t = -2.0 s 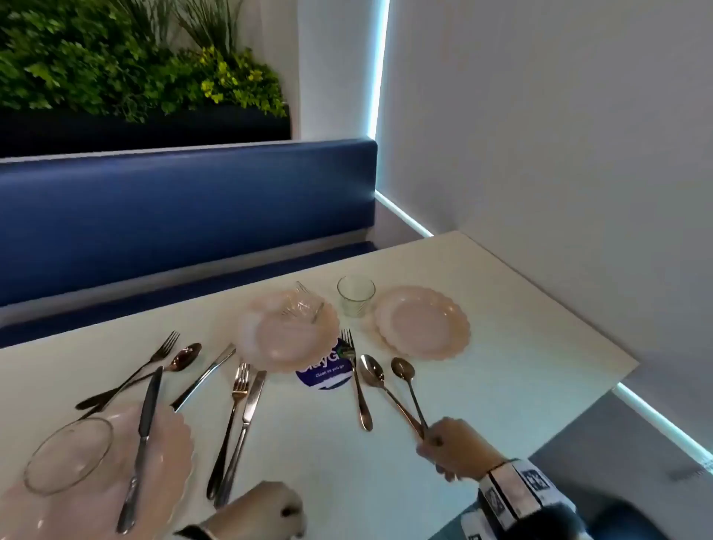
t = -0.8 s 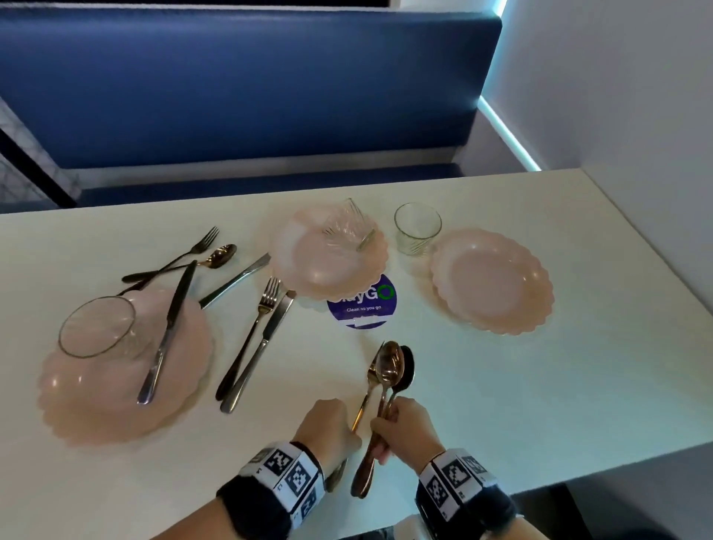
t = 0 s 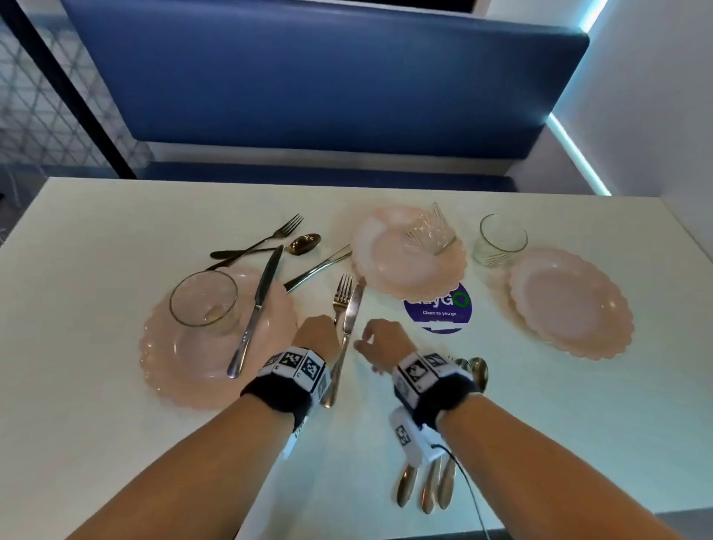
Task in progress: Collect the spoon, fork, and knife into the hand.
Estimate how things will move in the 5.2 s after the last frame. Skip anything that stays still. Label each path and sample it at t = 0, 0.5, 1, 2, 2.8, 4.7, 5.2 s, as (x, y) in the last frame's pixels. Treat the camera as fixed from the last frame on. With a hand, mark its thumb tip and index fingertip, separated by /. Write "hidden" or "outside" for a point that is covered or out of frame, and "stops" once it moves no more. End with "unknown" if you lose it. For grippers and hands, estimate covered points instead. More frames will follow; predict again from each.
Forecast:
clear ribbed glass: (208, 303) (208, 303) (208, 303) (271, 313) (322, 406) stops
gold spoon: (267, 249) (267, 249) (267, 249) (267, 249) (267, 249) (408, 221) (411, 325)
gold fork: (336, 314) (326, 387) (366, 422) stops
gold fork: (258, 243) (258, 243) (258, 243) (258, 243) (258, 243) (401, 231) (403, 334)
table knife: (344, 340) (361, 353) (397, 437) (403, 421) stops
table knife: (255, 312) (255, 312) (255, 312) (359, 347) (383, 424) (386, 411) (386, 411)
left hand: (328, 331)/(325, 331) (330, 385)/(327, 393) (356, 405)/(344, 414) (288, 343)/(270, 279) (308, 418)/(311, 349) (394, 238)/(401, 243) unknown
right hand: (360, 340)/(367, 339) (356, 368)/(368, 351) (380, 366)/(383, 350) (350, 366)/(352, 356) (376, 353)/(374, 357) (398, 210)/(382, 228) unknown

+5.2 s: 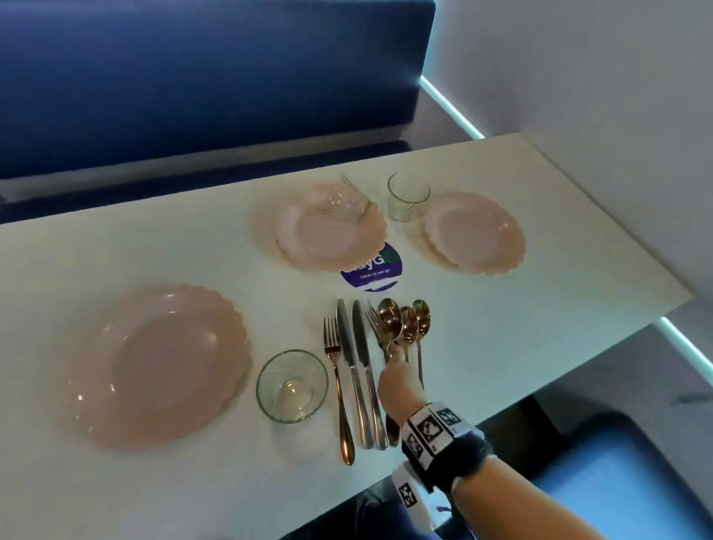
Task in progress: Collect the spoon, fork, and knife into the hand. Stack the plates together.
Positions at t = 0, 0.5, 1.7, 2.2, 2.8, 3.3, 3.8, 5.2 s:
pink scalloped plate: (159, 365) (159, 365) (447, 268) (513, 296) (535, 314) stops
pink scalloped plate: (474, 232) (474, 232) (512, 229) (487, 312) (511, 332) hidden hidden hidden
clear ribbed glass: (349, 200) (349, 200) (349, 200) (349, 200) (349, 200) (349, 200) (349, 200) (271, 278)
clear ribbed glass: (408, 197) (408, 197) (408, 197) (408, 197) (408, 197) (408, 197) hidden (201, 337)
gold spoon: (352, 289) (375, 359) hidden hidden (369, 369) stops
gold fork: (347, 301) (369, 371) stops

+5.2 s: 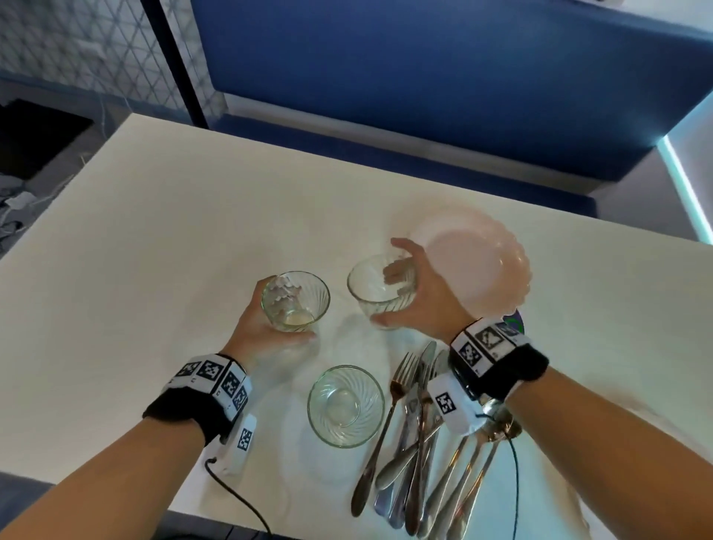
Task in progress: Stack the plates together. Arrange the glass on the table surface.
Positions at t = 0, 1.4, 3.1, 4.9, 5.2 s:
pink scalloped plate: (687, 530) (687, 530) hidden (405, 191) (470, 207)
pink scalloped plate: (466, 263) hidden (545, 335) (447, 230) (447, 230)
pink scalloped plate: hidden hidden hidden (370, 208) (422, 218)
clear ribbed glass: (382, 286) (351, 330) stops

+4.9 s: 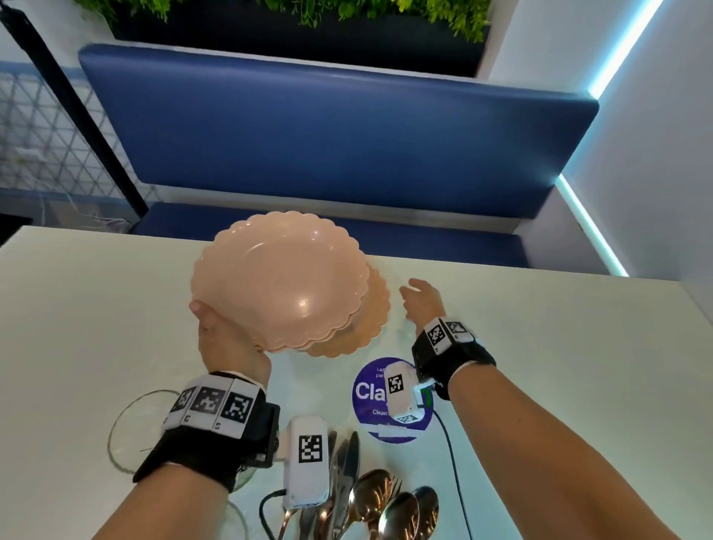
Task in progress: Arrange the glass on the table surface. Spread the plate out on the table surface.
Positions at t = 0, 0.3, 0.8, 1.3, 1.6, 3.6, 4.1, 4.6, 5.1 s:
pink scalloped plate: (281, 278) (345, 284) (426, 282) (554, 274) (576, 320) (587, 325) stops
pink scalloped plate: (282, 285) (349, 290) (436, 289) (418, 295) (425, 302) hidden outside stops
bunch of cutlery: hidden hidden hidden hidden hidden outside outside (342, 536) (344, 519)
left hand: (191, 304)/(213, 309) (266, 298)/(284, 300) (361, 295)/(366, 296) (364, 299)/(345, 306) (365, 305)/(348, 310) unknown
right hand: (399, 287)/(403, 281) (444, 266)/(427, 275) (531, 279)/(512, 282) (630, 314)/(618, 304) (636, 354)/(633, 348) unknown

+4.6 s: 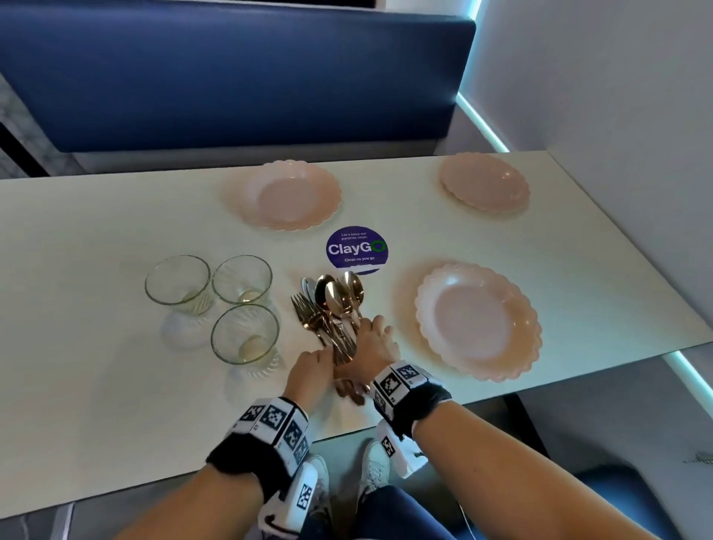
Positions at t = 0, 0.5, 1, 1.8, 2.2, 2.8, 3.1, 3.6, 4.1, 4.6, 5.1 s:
table knife: hidden hidden hidden hidden hidden (438, 243) (435, 240) (456, 239) (460, 234) (493, 222) (555, 290)
bunch of cutlery: (340, 334) (339, 326) (340, 308) (379, 277) (415, 263) (416, 262) (415, 259) (430, 254) stops
left hand: (318, 358)/(319, 350) (332, 344)/(341, 352) (359, 297)/(375, 314) (391, 257)/(412, 262) (423, 238)/(451, 254) (438, 249)/(446, 258) (436, 245)/(442, 253) (446, 246)/(454, 256) (458, 238)/(466, 248) (453, 237)/(463, 245) (451, 242)/(463, 246)
right hand: (325, 369)/(364, 324) (347, 343)/(354, 344) (352, 325)/(356, 306) (387, 277)/(389, 278) (420, 249)/(422, 256) (437, 238)/(437, 240) (437, 236)/(448, 238) (447, 238)/(452, 246) (453, 234)/(455, 237) (501, 211)/(501, 209) (559, 295)/(545, 279)

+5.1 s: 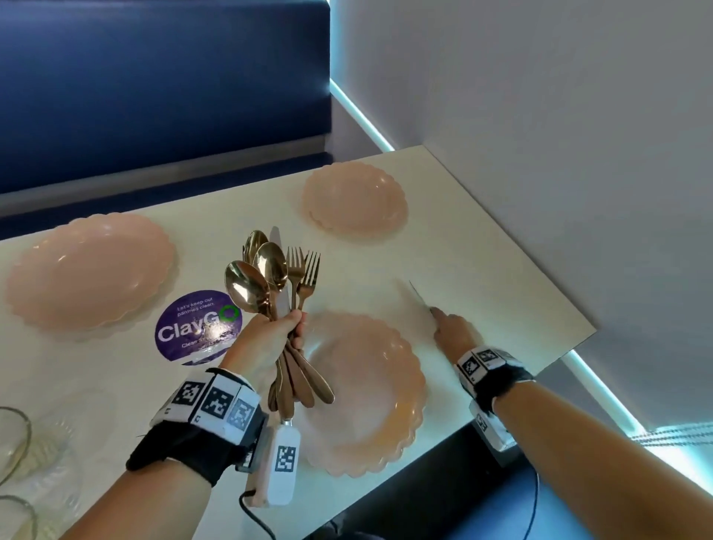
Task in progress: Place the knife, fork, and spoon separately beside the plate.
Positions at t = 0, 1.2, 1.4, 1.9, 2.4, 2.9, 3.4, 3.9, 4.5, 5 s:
gold spoon: hidden hidden hidden hidden (343, 304) (431, 292) (445, 342) (443, 345) (426, 343) (426, 343)
gold fork: hidden hidden hidden hidden hidden hidden hidden hidden (285, 329) (233, 342)
table knife: (440, 320) (433, 353) (430, 351) (430, 352) (430, 353) (430, 354) (430, 354) (430, 354) hidden hidden
bunch of cutlery: (281, 323) (283, 350) (288, 350) (316, 335) (337, 324) (308, 327) (292, 334) (292, 340) (267, 350) (152, 429)
left hand: (299, 311)/(309, 319) (303, 335)/(314, 341) (307, 334)/(317, 338) (330, 311)/(346, 327) (338, 291)/(368, 321) (321, 304)/(325, 318) (308, 315)/(311, 325) (306, 326)/(311, 327) (284, 339)/(301, 335) (172, 409)/(179, 420)
right hand: (443, 327)/(430, 307) (444, 361)/(434, 359) (438, 358)/(435, 348) (322, 348)/(326, 343) (335, 323)/(338, 330) (431, 304)/(434, 307) (447, 351)/(444, 342) (449, 354)/(443, 345) (281, 319)/(289, 338) (239, 320)/(228, 336)

